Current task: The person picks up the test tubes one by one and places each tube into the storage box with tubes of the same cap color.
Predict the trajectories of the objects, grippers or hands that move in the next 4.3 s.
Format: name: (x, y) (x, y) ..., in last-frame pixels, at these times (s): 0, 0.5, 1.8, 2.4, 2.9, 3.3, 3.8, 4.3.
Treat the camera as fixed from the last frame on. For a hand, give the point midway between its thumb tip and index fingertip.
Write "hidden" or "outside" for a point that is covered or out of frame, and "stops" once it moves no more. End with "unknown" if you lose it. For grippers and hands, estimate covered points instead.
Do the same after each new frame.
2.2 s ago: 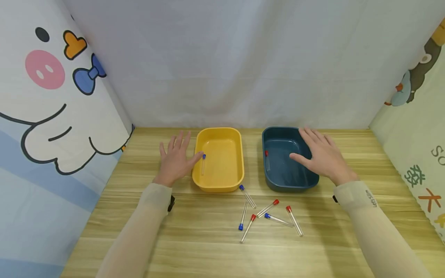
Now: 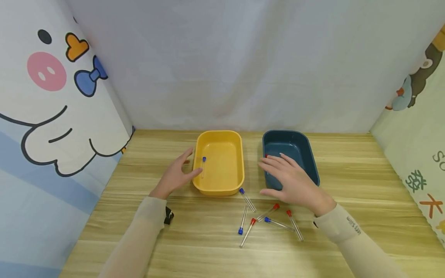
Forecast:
right hand: (255, 176) (249, 188) (243, 203) (242, 197) (242, 197) (242, 199) stops

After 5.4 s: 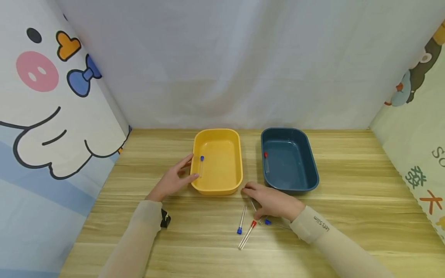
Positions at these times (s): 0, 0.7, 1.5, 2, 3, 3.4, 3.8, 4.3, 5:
blue-capped test tube: (252, 202) (250, 198) (249, 191) (244, 174) (220, 153) (214, 153) (211, 156) (209, 162) (207, 166)
right hand: (243, 201) (242, 196) (242, 189) (237, 173) (215, 153) (210, 153) (206, 156) (205, 160) (202, 164)

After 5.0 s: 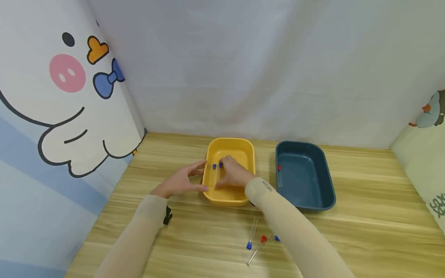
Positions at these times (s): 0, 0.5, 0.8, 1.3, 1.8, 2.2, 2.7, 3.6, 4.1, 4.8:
right hand: (214, 172) (213, 172) (213, 171) (215, 169) (220, 166) (227, 163) (234, 163) (250, 181) (254, 197) (251, 216)

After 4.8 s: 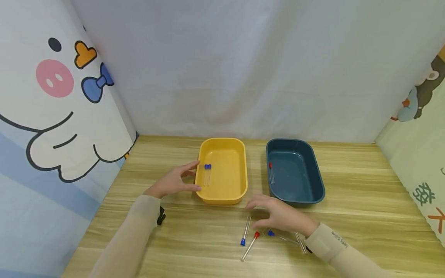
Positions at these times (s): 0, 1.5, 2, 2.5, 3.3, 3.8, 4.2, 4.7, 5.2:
blue-capped test tube: (246, 231) (243, 229) (249, 221) (250, 219) (263, 207) (289, 216) (308, 226) (312, 226) (312, 227)
right hand: (244, 214) (244, 223) (250, 218) (252, 216) (265, 207) (289, 217) (306, 227) stops

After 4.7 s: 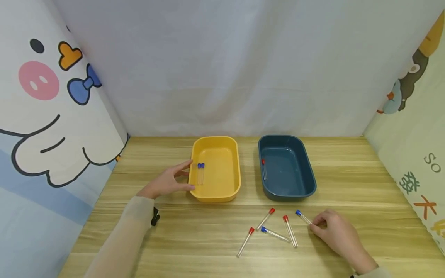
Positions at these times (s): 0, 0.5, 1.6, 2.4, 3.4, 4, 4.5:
blue-capped test tube: (305, 219) (305, 220) (306, 220) (310, 224) (295, 214) (284, 188) (272, 173)
right hand: (303, 222) (300, 221) (297, 219) (297, 220) (284, 210) (273, 185) (263, 172)

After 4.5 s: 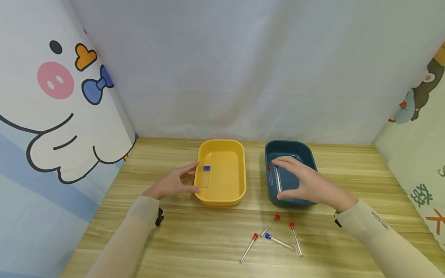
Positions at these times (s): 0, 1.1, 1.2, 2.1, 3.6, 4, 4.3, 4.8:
blue-capped test tube: (278, 178) (243, 164) (239, 163) (224, 165) (215, 174) (211, 176) stops
right hand: (269, 177) (235, 161) (233, 161) (217, 162) (209, 171) stops

